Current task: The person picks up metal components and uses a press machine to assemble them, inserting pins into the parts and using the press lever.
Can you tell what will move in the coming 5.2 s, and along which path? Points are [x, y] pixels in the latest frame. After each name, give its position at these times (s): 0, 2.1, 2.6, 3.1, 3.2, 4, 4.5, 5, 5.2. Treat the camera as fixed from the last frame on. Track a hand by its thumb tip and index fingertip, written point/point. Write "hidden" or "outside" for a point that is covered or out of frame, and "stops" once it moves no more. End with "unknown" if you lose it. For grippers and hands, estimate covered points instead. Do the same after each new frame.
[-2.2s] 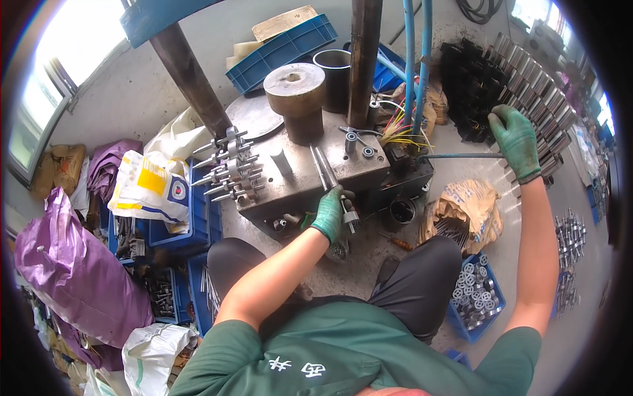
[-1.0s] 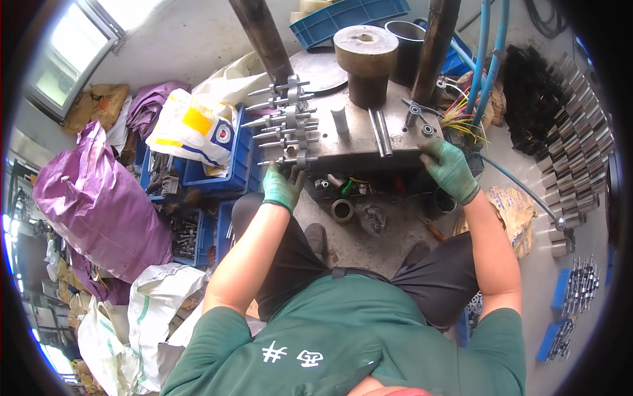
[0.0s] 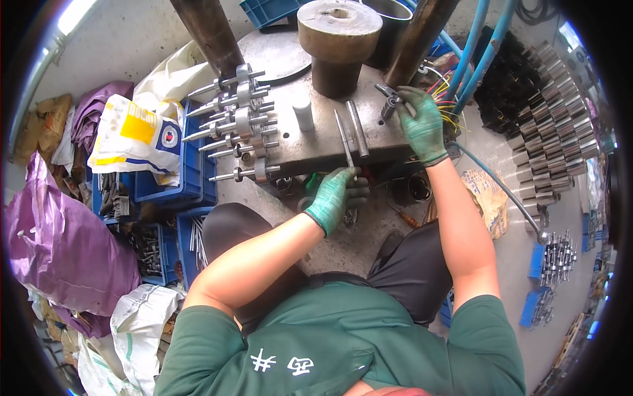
thin steel shaft: [344, 142] [389, 149] [483, 237] [487, 248] [488, 250] [492, 262] hidden hidden hidden
small ring bearing: [404, 107] [386, 151] hidden hidden hidden hidden hidden hidden hidden
left hand: [351, 165]/[359, 171] [374, 180]/[374, 172] [356, 233]/[362, 220] [334, 232]/[335, 223] [331, 232]/[331, 222] [330, 237]/[327, 227] [330, 240]/[326, 230] [357, 234]/[357, 222] [388, 226]/[390, 210]
right hand: [399, 104]/[400, 93] [390, 149]/[375, 140] [476, 238]/[478, 234] [483, 273]/[483, 270] [483, 271]/[482, 269] [473, 257]/[476, 255] [475, 261]/[480, 268] [468, 212]/[464, 216] [449, 183]/[434, 163]

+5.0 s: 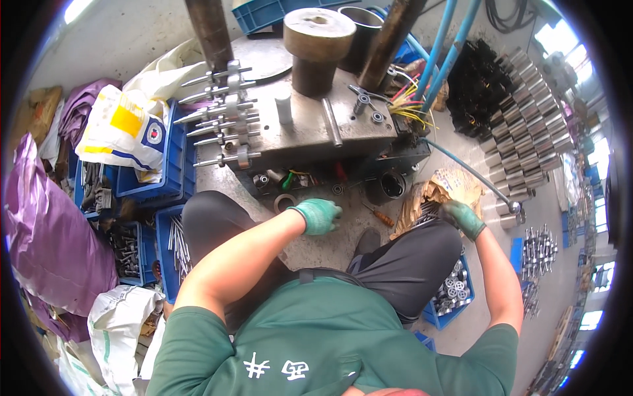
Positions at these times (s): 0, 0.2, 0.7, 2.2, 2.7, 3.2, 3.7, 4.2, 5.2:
blue press lever with ball knob: [475, 172] [475, 172] [475, 172] [475, 172] [480, 167] [475, 132] [479, 140] [460, 179] [454, 183]
steel sleeve tube: [331, 122] [331, 122] [331, 122] [329, 120] [290, 41] outside outside outside outside
thin steel shaft: hidden hidden [367, 163] [348, 165] [326, 84] [309, 4] [317, 5] outside outside
small ring bearing: hidden hidden [367, 162] [345, 151] [324, 82] outside outside outside outside
round slotted metal gear: hidden [410, 156] [350, 73] [326, 19] stops
left hand: [334, 226]/[333, 216] [363, 214]/[365, 201] [371, 193]/[379, 186] [353, 168]/[348, 153] [331, 86]/[326, 55] outside outside [324, 1]/[320, 1] [330, 0]/[326, 1]
right hand: [442, 205]/[438, 210] [418, 167]/[404, 153] [351, 84]/[357, 63] [466, 131]/[462, 121] [505, 164]/[509, 152] [499, 92]/[504, 87] [501, 105]/[505, 105] [475, 222]/[470, 211] [464, 229]/[468, 231]

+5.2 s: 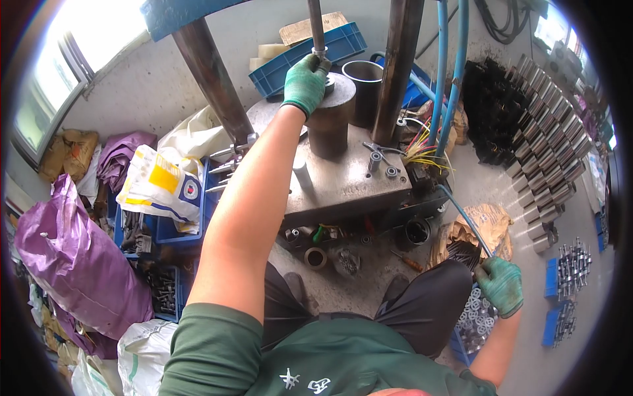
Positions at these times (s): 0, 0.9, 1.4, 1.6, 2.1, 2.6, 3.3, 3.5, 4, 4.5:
blue press lever with ball knob: [470, 224] [477, 209] [473, 221] [473, 221] [472, 221] [472, 218] [483, 204] [491, 173] [483, 159] [490, 173]
steel sleeve tube: [316, 23] [317, 30] [315, 32] [316, 32] [317, 33] [317, 35] [316, 36] [318, 34] [316, 30] [347, 158]
thin steel shaft: [321, 61] [321, 61] [321, 64] hidden hidden hidden hidden hidden hidden [360, 226]
small ring bearing: [319, 51] [319, 52] [319, 55] [320, 55] hidden hidden hidden hidden hidden [361, 210]
round slotted metal gear: [327, 85] [327, 85] [327, 85] [327, 85] [327, 85] [327, 85] [327, 85] [327, 85] [326, 87] [365, 234]
left hand: [329, 62]/[326, 62] [329, 65]/[328, 63] [329, 66]/[325, 64] [328, 59]/[325, 61] [324, 56]/[324, 60] [323, 57]/[324, 62] [322, 57]/[322, 54] [325, 58]/[325, 56] [328, 64]/[326, 57] [353, 190]/[370, 205]
right hand: [480, 270]/[485, 271] [505, 238]/[501, 224] [487, 265]/[486, 260] [489, 264]/[486, 258] [487, 267]/[486, 262] [490, 261]/[486, 254] [514, 201]/[515, 190] [521, 121]/[524, 113] [504, 94]/[507, 95] [512, 125]/[515, 121]

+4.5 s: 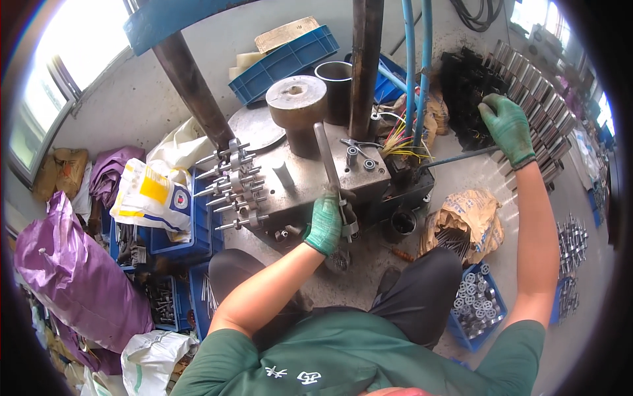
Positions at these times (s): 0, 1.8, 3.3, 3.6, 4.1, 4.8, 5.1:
blue press lever with ball knob: [467, 155] [470, 193] stops
steel sleeve tube: [326, 155] [323, 174] stops
thin steel shaft: [345, 220] [240, 221] stops
round slotted metal gear: [349, 227] [253, 221] stops
thin steel shaft: hidden hidden hidden [198, 284] [303, 174] [359, 207] [356, 208]
small ring bearing: hidden hidden [387, 147] [379, 152] [363, 167] [355, 178] [355, 182]
left hand: [333, 184]/[351, 198] [221, 230]/[227, 223] [239, 310]/[241, 312] [210, 294]/[210, 285] [316, 197]/[322, 171] [361, 228]/[362, 218] [359, 228]/[361, 217]
right hand: [484, 106]/[487, 103] [382, 162]/[374, 150] [391, 150]/[386, 142] [382, 156]/[376, 147] [366, 171]/[360, 161] [366, 170]/[356, 166] [359, 171]/[349, 173]

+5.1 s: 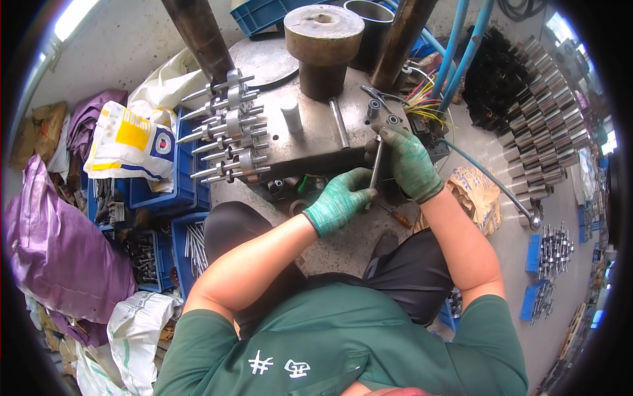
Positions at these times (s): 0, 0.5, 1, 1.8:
thin steel shaft: [376, 169] [372, 152] [447, 182] hidden
small ring bearing: [380, 139] [370, 149] hidden hidden
left hand: [376, 193]/[378, 179] [370, 184]/[371, 170] [357, 209]/[362, 195] [328, 229]/[332, 218]
right hand: [388, 128]/[373, 127] [376, 142]/[358, 144] [441, 191]/[441, 180] [474, 272]/[474, 271]

